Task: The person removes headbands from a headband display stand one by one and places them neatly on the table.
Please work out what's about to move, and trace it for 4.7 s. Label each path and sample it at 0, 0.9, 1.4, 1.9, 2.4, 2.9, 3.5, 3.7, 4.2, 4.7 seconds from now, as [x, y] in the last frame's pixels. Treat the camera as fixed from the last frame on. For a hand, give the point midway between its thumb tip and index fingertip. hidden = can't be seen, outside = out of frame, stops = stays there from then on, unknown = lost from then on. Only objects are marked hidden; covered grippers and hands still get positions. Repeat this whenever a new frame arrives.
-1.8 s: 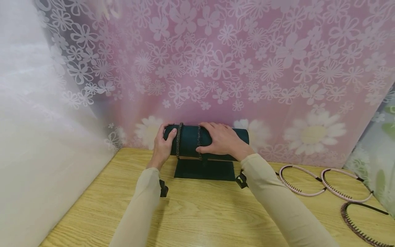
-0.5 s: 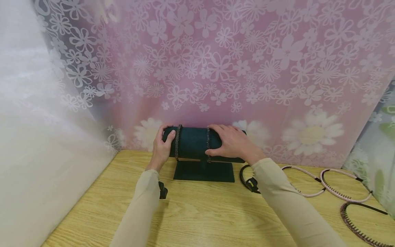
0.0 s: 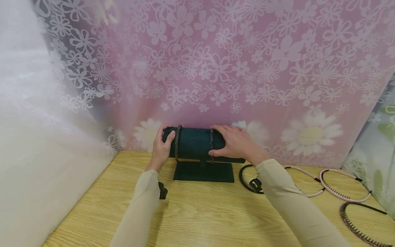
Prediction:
black toothed headband: [212, 144] [217, 145] [220, 145] [224, 145] [228, 146] [231, 146] [235, 146] [236, 146] [238, 146] [241, 146]
right hand: [214, 139] [219, 140] [222, 141] [226, 141] [230, 142] [233, 141] [237, 142] [237, 142] [240, 143] [244, 143]

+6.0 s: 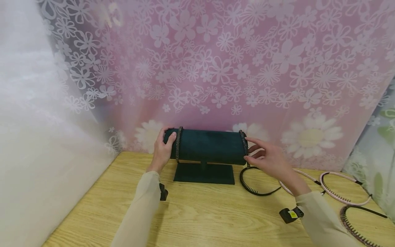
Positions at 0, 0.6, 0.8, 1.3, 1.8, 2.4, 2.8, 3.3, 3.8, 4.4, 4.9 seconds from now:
black toothed headband: [245, 146] [250, 145] [253, 143] [257, 147] [267, 157] [277, 170] [286, 180] [295, 192] [302, 205] [308, 218] [310, 219]
right hand: [248, 148] [253, 148] [256, 149] [263, 156] [273, 166] [284, 180] [290, 190] [298, 203] [307, 218] [310, 231] [309, 234]

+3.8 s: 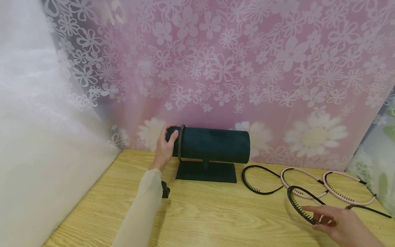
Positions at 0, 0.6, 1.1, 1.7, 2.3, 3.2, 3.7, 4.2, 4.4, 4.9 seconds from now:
black toothed headband: [305, 204] [311, 217] stops
right hand: [310, 218] [313, 231] [312, 233] [313, 226] [312, 204] [292, 177] [278, 164] [263, 154] [258, 152] [245, 147]

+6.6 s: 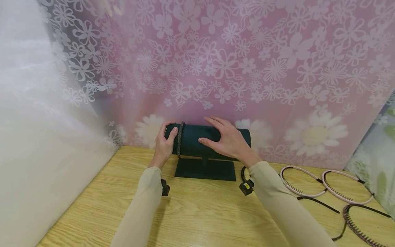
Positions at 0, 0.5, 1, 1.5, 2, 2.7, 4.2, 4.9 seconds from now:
dark speckled toothed headband: [180, 139] [180, 139] [180, 139] [179, 140] [179, 140] [182, 140] [193, 140] [197, 140]
right hand: [207, 129] [196, 128] [189, 127] [186, 130] [185, 130] [186, 130] [197, 131] [201, 132]

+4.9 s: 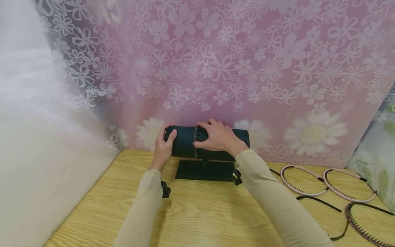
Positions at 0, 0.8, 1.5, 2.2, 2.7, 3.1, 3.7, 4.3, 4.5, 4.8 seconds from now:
dark speckled toothed headband: [196, 142] [203, 144] [210, 144] [217, 145] [222, 145] [222, 146] [226, 146] [231, 146] stops
right hand: [199, 134] [207, 135] [213, 135] [219, 136] [224, 137] [225, 137] [229, 137] [233, 138] stops

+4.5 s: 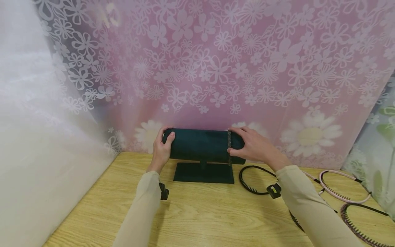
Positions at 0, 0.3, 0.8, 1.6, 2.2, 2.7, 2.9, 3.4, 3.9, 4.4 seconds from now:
dark speckled toothed headband: [230, 148] [231, 148] [233, 148] [238, 148] [240, 147] [240, 146] [240, 147] [242, 146] [245, 146] [248, 146]
right hand: [232, 139] [234, 139] [236, 140] [240, 140] [241, 140] [245, 145] [246, 147] [248, 147] [249, 148] [252, 148]

